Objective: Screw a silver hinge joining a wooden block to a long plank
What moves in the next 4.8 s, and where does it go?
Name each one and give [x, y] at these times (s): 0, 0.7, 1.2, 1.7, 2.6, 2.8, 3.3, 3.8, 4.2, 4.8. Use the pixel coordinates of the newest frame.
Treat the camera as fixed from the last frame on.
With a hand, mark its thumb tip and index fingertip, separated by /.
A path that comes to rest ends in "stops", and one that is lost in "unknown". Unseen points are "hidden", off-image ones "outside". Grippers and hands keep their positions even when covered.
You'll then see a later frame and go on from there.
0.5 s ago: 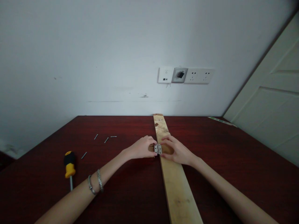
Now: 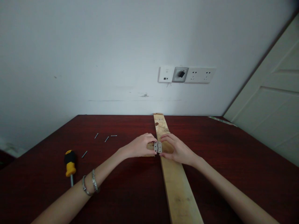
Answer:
silver hinge: [158, 147] [158, 146] [159, 139] [161, 139] [163, 142] stops
left hand: [158, 155]/[159, 145] [160, 153]/[162, 143] [157, 146]/[162, 134] [159, 147]/[164, 135] [157, 148]/[161, 137] [155, 149]/[160, 138] [146, 160]/[147, 145] [149, 158]/[149, 148] [149, 159]/[150, 148] [150, 158]/[151, 146]
right hand: [162, 154]/[160, 143] [162, 154]/[158, 140] [162, 146]/[158, 132] [161, 147]/[159, 133] [162, 150]/[159, 136] [162, 150]/[159, 137] [166, 147]/[163, 135] stops

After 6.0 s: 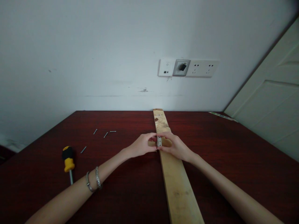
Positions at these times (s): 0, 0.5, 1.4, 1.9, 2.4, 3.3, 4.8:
left hand: [159, 149]/[161, 138] [156, 150]/[156, 142] stops

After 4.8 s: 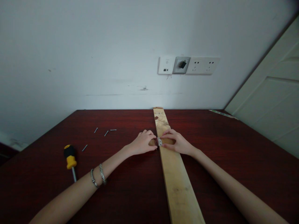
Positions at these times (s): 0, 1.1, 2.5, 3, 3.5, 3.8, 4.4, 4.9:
left hand: [157, 148]/[157, 141] [157, 148]/[158, 140] [158, 148]/[157, 140] [157, 148]/[157, 140] [158, 148]/[158, 140] [158, 148]/[157, 140] [156, 149]/[154, 136] [148, 152]/[149, 139]

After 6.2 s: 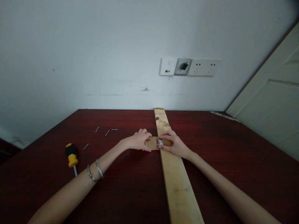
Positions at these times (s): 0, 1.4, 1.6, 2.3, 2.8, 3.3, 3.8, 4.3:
left hand: [151, 152]/[152, 139] [157, 152]/[157, 138] [157, 152]/[157, 138] [159, 150]/[159, 140] stops

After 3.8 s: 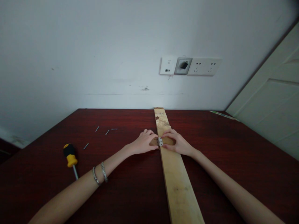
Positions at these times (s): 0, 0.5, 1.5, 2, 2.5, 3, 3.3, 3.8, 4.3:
left hand: [159, 148]/[159, 139] [159, 148]/[159, 139] [158, 139]/[160, 132] [127, 110]/[129, 106] [118, 107]/[121, 103] [142, 133]/[143, 129] stops
right hand: [164, 146]/[161, 138] [164, 146]/[161, 138] [178, 128]/[176, 127] [172, 133]/[171, 131] [163, 146]/[162, 136] [162, 145]/[161, 137] stops

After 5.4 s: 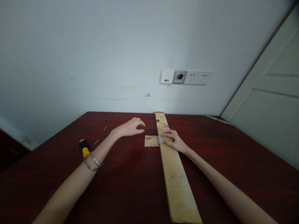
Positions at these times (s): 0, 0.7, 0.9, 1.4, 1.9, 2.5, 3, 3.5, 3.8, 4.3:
left hand: [144, 131]/[145, 128] [143, 131]/[144, 128] [143, 130]/[144, 128] [144, 131]/[144, 128] [144, 131]/[144, 128] [143, 131]/[144, 128] [143, 131]/[144, 128] [143, 131]/[144, 128] [133, 115]/[134, 115] [146, 129]/[147, 126]
right hand: [163, 142]/[161, 136] [162, 143]/[160, 137] [163, 143]/[160, 137] [162, 143]/[160, 137] [162, 143]/[160, 137] [162, 143]/[160, 137] [162, 143]/[161, 138] [165, 138]/[162, 135] [170, 133]/[168, 133] [164, 141]/[163, 135]

